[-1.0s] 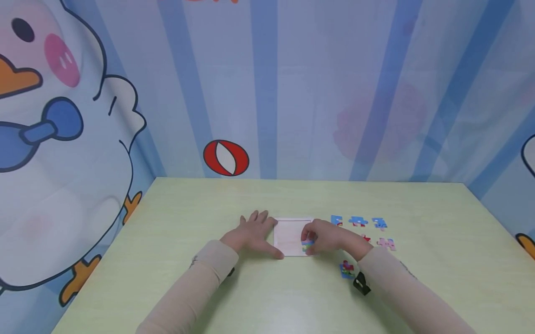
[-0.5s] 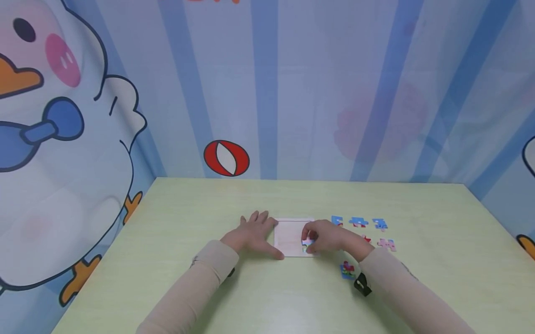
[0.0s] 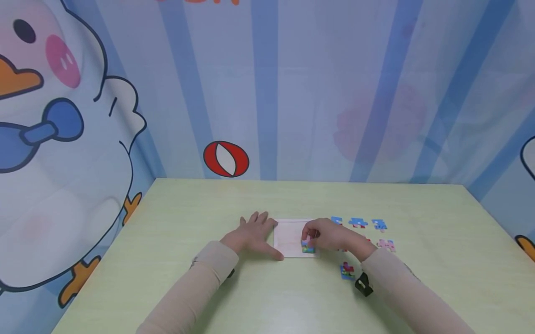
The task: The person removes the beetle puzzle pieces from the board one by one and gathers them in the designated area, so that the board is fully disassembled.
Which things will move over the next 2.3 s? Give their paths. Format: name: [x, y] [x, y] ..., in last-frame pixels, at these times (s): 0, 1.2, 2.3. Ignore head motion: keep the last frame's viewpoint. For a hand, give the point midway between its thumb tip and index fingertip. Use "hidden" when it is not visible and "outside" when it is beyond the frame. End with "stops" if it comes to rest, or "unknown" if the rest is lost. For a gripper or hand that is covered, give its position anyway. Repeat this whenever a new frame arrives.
pink, blue and green puzzle piece: [308, 245] [380, 256] [399, 270]
right hand: [303, 237] [366, 248] [385, 260]

